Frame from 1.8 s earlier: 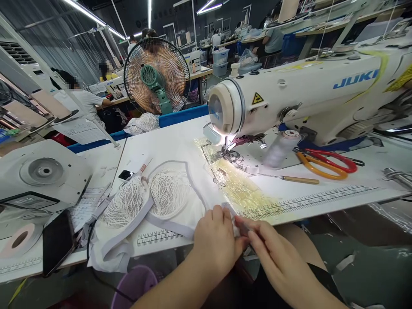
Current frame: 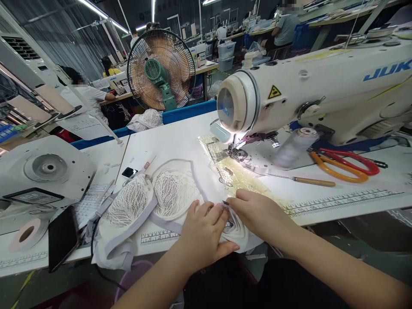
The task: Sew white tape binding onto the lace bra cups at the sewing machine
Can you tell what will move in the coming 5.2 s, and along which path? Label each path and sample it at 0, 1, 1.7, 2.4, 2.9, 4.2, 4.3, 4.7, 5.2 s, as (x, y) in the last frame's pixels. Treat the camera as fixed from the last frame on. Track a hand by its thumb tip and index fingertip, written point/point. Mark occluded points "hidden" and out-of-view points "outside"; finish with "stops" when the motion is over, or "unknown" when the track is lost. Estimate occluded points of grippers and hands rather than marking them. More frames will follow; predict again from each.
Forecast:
small metal blade: (225, 203) (254, 222) (219, 197) (230, 204) (223, 200) (235, 203) (235, 203) (245, 212) (260, 221)
left hand: (240, 251)/(230, 213) (228, 227)/(232, 208) (234, 240)/(227, 209) (235, 243)/(232, 210) (235, 243)/(232, 211) (236, 242)/(235, 210) (236, 242)/(235, 210) (236, 242)/(236, 210) (250, 241)/(243, 218)
right hand: (236, 207)/(234, 210) (259, 226)/(245, 218) (228, 198)/(229, 206) (242, 209)/(242, 216) (234, 205)/(234, 212) (247, 209)/(242, 213) (246, 208)/(242, 212) (261, 219)/(256, 225) (266, 225)/(274, 238)

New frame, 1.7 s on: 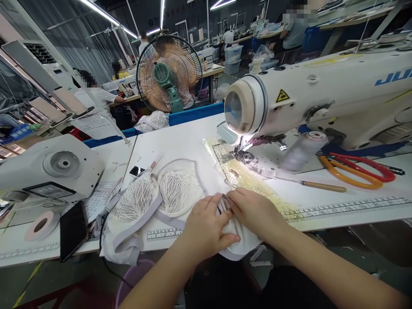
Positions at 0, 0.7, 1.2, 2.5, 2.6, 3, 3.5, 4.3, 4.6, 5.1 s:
small metal blade: (225, 197) (236, 205) (229, 201) (241, 205) (241, 205) (251, 214) (267, 222) (252, 216) (260, 220) (262, 219)
left hand: (239, 240)/(232, 210) (241, 243)/(238, 211) (241, 243)/(237, 211) (241, 242)/(241, 211) (241, 242)/(241, 211) (242, 242)/(241, 211) (256, 242)/(249, 219) (267, 259)/(259, 224) (268, 260)/(259, 224) (265, 257)/(260, 223)
right hand: (234, 199)/(235, 207) (248, 210)/(247, 218) (240, 206)/(240, 213) (253, 211)/(248, 214) (252, 210)/(247, 214) (267, 221)/(262, 227) (273, 227)/(281, 240) (265, 221)/(259, 221) (277, 230)/(270, 231) (276, 225)/(268, 225)

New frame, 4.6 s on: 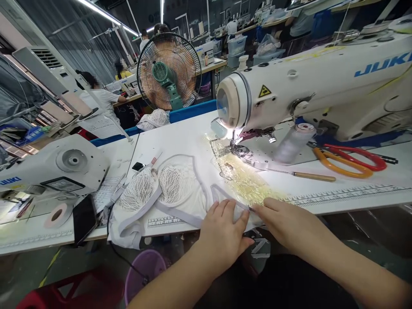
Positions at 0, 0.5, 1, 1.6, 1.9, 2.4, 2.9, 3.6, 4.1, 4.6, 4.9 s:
small metal blade: (251, 209) (252, 207) (253, 208) (255, 209) (262, 212) (264, 199) hidden hidden hidden (268, 204) (266, 199)
strip of binding tape: hidden hidden hidden hidden hidden hidden hidden (300, 176) (285, 246) (306, 245) (322, 245)
left hand: (255, 242)/(249, 211) (253, 239)/(249, 211) (253, 239)/(249, 211) (268, 251)/(265, 218) (269, 252)/(266, 217) (267, 254)/(266, 218) (258, 247)/(254, 217) (256, 251)/(254, 220) (259, 229)/(252, 205) (256, 227)/(256, 203) (257, 224)/(250, 196)

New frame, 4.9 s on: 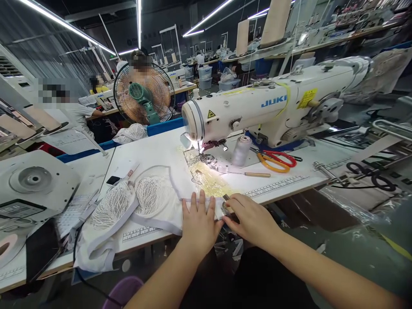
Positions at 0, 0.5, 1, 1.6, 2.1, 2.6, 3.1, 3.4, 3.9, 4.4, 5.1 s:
white lace bra with lilac trim: (148, 206) (148, 205) (147, 207) (148, 210) (148, 210) (157, 215) (154, 214) (155, 211) (155, 209) (156, 207) (157, 204)
small metal blade: (226, 197) hidden hidden (220, 198) (223, 194) (225, 190) (227, 184) (229, 188) (232, 186) (226, 191) (225, 191)
strip of binding tape: (261, 226) (275, 220) hidden hidden hidden hidden hidden hidden hidden hidden hidden
left hand: (221, 220)/(215, 197) (224, 222)/(219, 198) (227, 231)/(220, 202) (220, 234)/(218, 213) (220, 236)/(219, 213) (222, 242)/(219, 215) (225, 204)/(226, 207) (226, 203)/(225, 207) (226, 203)/(223, 206) (226, 201)/(225, 201) (223, 202)/(219, 204)
right hand: (227, 212)/(228, 209) (249, 200)/(263, 208) unknown

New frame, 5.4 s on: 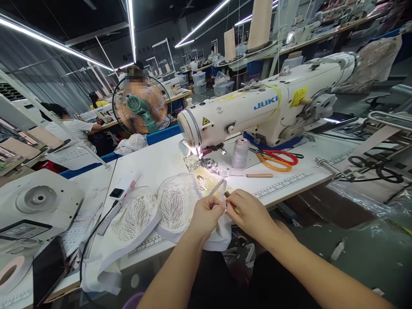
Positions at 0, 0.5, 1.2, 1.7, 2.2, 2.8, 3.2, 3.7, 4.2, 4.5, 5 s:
small metal blade: (227, 195) (228, 199) (232, 196) (228, 201) (235, 197) (232, 196) (229, 201) (230, 203) (230, 202) (234, 198) (231, 196)
right hand: (229, 202)/(229, 209) (230, 206)/(228, 213) (233, 207)/(234, 213) (230, 211)/(229, 216) (237, 208)/(234, 213) (236, 206)/(236, 211) (232, 210)/(228, 216) (232, 211)/(231, 217) (232, 211)/(233, 218) (237, 207)/(237, 214) (237, 206)/(238, 211)

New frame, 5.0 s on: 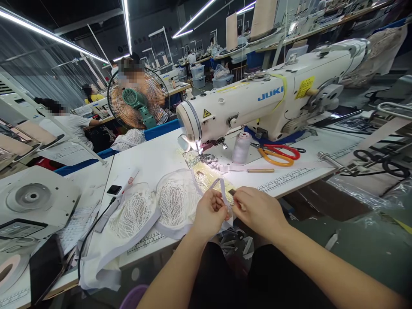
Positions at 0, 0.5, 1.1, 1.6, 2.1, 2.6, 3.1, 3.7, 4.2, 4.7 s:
small metal blade: (232, 192) (230, 197) (234, 187) (236, 190) (235, 205) (230, 205) (235, 188) (233, 195) (235, 196) hidden
left hand: (231, 208)/(222, 198) (229, 205)/(220, 196) (226, 204)/(217, 194) (226, 205)/(217, 195) (228, 204)/(218, 196) (227, 204)/(216, 187) (226, 202)/(215, 192) (228, 203)/(225, 196) (232, 206)/(233, 209) (236, 217)/(235, 220)
right hand: (238, 202)/(239, 207) (235, 205)/(233, 209) (239, 197)/(238, 204) (243, 200)/(234, 199) (239, 205)/(242, 213) (232, 204)/(232, 211) (240, 192)/(235, 190) (234, 200)/(231, 206) (236, 199)/(238, 207) (252, 185)/(252, 191)

